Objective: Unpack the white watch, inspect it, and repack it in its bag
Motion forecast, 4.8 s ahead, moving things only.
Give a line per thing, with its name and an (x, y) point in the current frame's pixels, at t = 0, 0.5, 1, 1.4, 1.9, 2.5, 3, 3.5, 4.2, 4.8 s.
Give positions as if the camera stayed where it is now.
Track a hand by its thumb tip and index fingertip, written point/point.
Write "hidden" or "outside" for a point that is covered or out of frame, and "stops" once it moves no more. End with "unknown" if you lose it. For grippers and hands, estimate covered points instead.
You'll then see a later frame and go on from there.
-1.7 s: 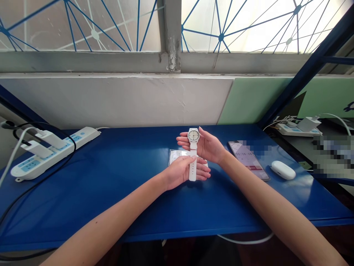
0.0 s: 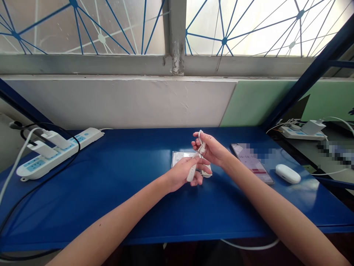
white wristwatch: (200, 149) (198, 145) (198, 145) (198, 144) (198, 144) (198, 145) (198, 145) (199, 144) (201, 139) (197, 148)
left hand: (203, 156)/(209, 165) (203, 157)/(210, 166) (204, 160)/(209, 161) (201, 160)/(209, 162) (202, 161)/(210, 162) (203, 163)/(210, 165) (203, 161)/(209, 164) (202, 160)/(207, 163) (188, 145)/(201, 148) (205, 157)/(210, 163)
right hand: (199, 133)/(196, 136) (196, 138)/(188, 134) (197, 137)/(190, 132) (201, 132)/(190, 132) (199, 136)/(187, 135) (195, 144)/(187, 137) (199, 137)/(187, 134) (204, 131)/(190, 133) (205, 127)/(201, 130) (196, 139)/(192, 140)

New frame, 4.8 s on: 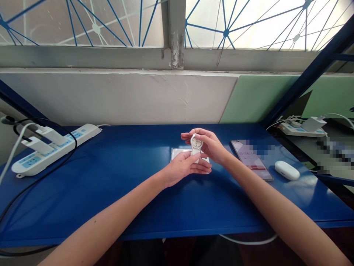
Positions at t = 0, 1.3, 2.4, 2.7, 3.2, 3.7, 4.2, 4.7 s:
white wristwatch: (196, 144) (199, 147) (194, 150) (195, 150) (200, 152) (205, 152) (201, 151) (199, 153)
left hand: (204, 153)/(209, 159) (204, 155)/(211, 163) (187, 152)/(195, 141) (197, 161)/(194, 140) (196, 165)/(193, 148) (195, 162)/(192, 147) (196, 160)/(194, 147) (196, 163)/(194, 149)
right hand: (195, 135)/(191, 136) (214, 120)/(187, 130) (200, 149)/(197, 148) (202, 147)/(200, 149) (208, 149)/(207, 150) (214, 149)/(212, 151) (210, 148)/(208, 151) (206, 156)/(201, 152)

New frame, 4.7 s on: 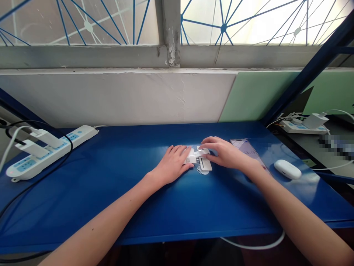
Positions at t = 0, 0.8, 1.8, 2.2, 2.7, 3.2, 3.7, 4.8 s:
white wristwatch: (197, 154) (195, 154) (193, 155) (190, 155) stops
right hand: (204, 156)/(200, 152) (202, 156)/(199, 156) (201, 157)/(201, 159) (199, 160)/(195, 160) (202, 154)/(196, 155) (200, 157)/(196, 157) (199, 158)/(193, 158) (200, 164)/(193, 154)

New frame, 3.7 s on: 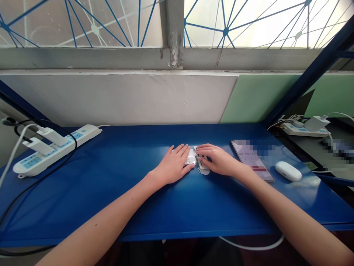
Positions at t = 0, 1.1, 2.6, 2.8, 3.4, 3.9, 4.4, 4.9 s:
white wristwatch: (190, 157) (190, 157) (193, 153) (193, 152) (199, 158) (195, 158) stops
left hand: (194, 165)/(191, 149) (194, 165)/(193, 150) (195, 159)/(195, 146) (195, 159)/(196, 145) (183, 148)/(184, 135) (198, 171)/(200, 153) (197, 170)/(198, 152) (196, 171)/(192, 146)
right hand: (200, 159)/(193, 158) (200, 164)/(194, 154) (206, 153)/(197, 139) (209, 147)/(200, 143) (207, 141)/(203, 143) (204, 149)/(196, 141) (202, 171)/(197, 144) (204, 174)/(199, 143)

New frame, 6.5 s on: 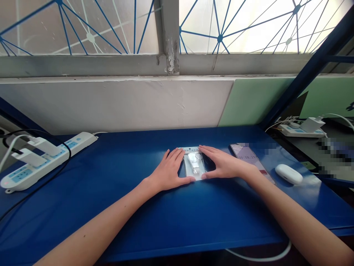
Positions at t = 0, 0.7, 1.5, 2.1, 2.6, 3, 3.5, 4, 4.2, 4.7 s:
right hand: (204, 180)/(199, 148) (203, 179)/(198, 150) (204, 172)/(198, 148) (203, 175)/(198, 148) (206, 175)/(201, 146) (209, 177)/(202, 147) stops

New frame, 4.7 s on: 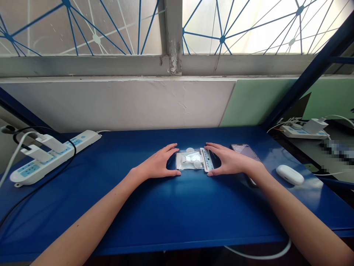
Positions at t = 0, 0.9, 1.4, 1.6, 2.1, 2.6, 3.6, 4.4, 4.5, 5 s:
left hand: (181, 175)/(181, 150) (181, 157)/(185, 154) (182, 154)/(183, 160) (189, 167)/(186, 152) (188, 172)/(186, 150) (188, 171)/(186, 154) (184, 171)/(183, 151) (184, 171)/(183, 151) (184, 171)/(183, 151) (186, 168)/(185, 150)
right hand: (211, 175)/(204, 147) (205, 158)/(198, 154) (205, 151)/(204, 154) (204, 150)/(203, 153) (203, 169)/(198, 151) (203, 172)/(199, 150) (207, 174)/(202, 150) (207, 175)/(201, 150) (207, 175)/(201, 151) (202, 163)/(201, 152)

